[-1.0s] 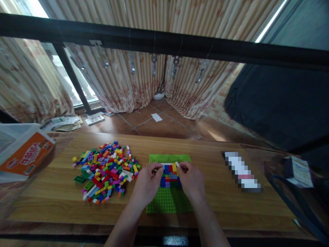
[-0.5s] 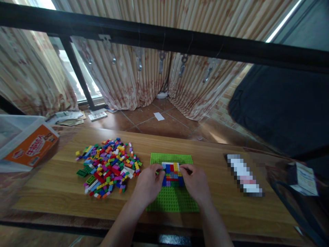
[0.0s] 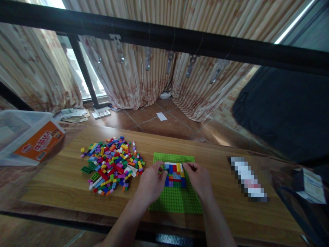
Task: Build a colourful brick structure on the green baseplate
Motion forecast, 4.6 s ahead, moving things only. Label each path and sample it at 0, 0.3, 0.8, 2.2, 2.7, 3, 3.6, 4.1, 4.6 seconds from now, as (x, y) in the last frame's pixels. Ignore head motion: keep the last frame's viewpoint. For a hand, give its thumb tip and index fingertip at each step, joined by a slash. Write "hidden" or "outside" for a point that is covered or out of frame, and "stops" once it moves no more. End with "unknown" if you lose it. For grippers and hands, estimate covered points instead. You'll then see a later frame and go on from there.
yellow brick: hidden hidden hidden hidden hidden hidden (156, 166) (186, 168) (179, 172)
left hand: (164, 172)/(165, 166) (165, 174)/(166, 167) (166, 174)/(167, 167) (165, 171)/(171, 169) unknown
right hand: (185, 164)/(183, 166) (183, 165)/(182, 168) (187, 162)/(186, 169) (137, 173)/(140, 172) unknown

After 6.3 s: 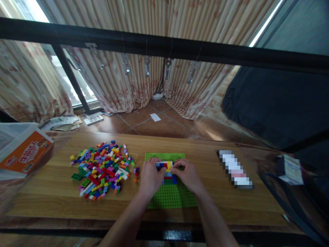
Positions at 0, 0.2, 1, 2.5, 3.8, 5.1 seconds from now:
long white brick: hidden hidden hidden hidden (130, 170) (137, 163)
left hand: (163, 167)/(161, 162) (162, 167)/(161, 162) (162, 168)/(161, 161) (118, 149)/(119, 147) (115, 158)/(119, 160) (134, 161)/(135, 167)
right hand: (172, 167)/(173, 168) (171, 163)/(173, 167) (176, 159)/(173, 162) (152, 172)/(150, 172) (131, 173)/(132, 172) (138, 167)/(139, 164)

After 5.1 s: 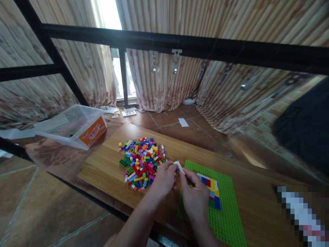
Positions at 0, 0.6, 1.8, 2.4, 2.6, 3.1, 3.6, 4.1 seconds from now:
long white brick: (179, 167) (181, 171) (165, 172) hidden hidden hidden hidden hidden
long red brick: hidden hidden hidden (149, 169) (147, 168) (161, 164) (165, 166) (163, 171)
left hand: (177, 165)/(178, 171) (177, 163)/(178, 176) (162, 164)/(165, 166) (137, 145)/(139, 144) (136, 144)/(139, 144) (160, 157)/(160, 164) (166, 169)/(166, 174) (153, 170)/(160, 167)
right hand: (182, 173)/(180, 169) (182, 175)/(182, 172) (169, 180)/(164, 174) (151, 175)/(149, 168) (150, 173)/(146, 170) (164, 168)/(163, 166) (168, 170)/(166, 174) (165, 176)/(167, 177)

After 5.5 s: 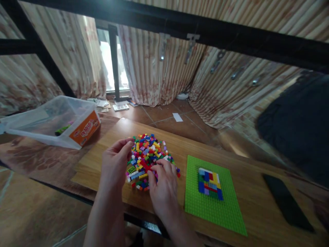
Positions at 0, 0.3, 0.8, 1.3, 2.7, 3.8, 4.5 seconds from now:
long red brick: (145, 166) (165, 164) (198, 179) (227, 188) (219, 178) stops
left hand: (136, 142)/(136, 141) (169, 156)/(166, 161) (205, 168)/(200, 170) (236, 184)/(226, 181) (211, 180)/(210, 169) (204, 173)/(214, 168) (182, 152)/(180, 146)
right hand: (152, 171)/(149, 171) (167, 170)/(162, 171) (197, 190)/(197, 168) (224, 193)/(220, 184) (220, 188)/(215, 173) (232, 187)/(226, 172) (216, 181)/(209, 178)

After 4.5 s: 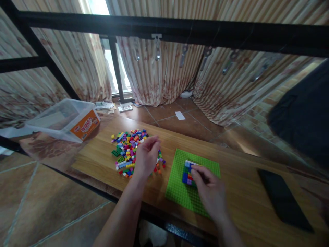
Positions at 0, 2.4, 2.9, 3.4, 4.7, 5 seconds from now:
small pink brick: hidden hidden hidden (168, 161) (206, 173) (204, 172)
right hand: (193, 171)/(190, 168) (160, 169)/(157, 165) (146, 172)/(144, 169) (172, 160)/(170, 160) (208, 171)/(203, 171) (206, 173)/(202, 174)

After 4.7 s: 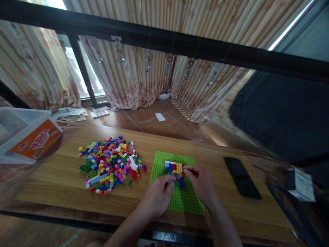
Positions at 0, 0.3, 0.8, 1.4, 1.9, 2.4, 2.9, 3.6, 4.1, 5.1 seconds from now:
small purple brick: (170, 182) hidden hidden hidden (165, 170) (167, 168) (168, 170) hidden hidden hidden
left hand: (175, 182)/(179, 182) (179, 185)/(183, 176) (182, 188)/(184, 176) (181, 189)/(183, 176) (169, 170)/(169, 167) (169, 168)/(168, 166) (169, 171)/(168, 175) (132, 167)/(134, 170) (122, 170)/(126, 169) (86, 170)/(86, 165)
right hand: (185, 169)/(181, 170) (183, 171)/(181, 172) (182, 170)/(181, 171) (182, 169)/(183, 172) (189, 162)/(186, 167) (168, 173)/(167, 171) (168, 173)/(166, 171) (142, 182)/(140, 183) (142, 180)/(139, 177) (146, 183)/(141, 182)

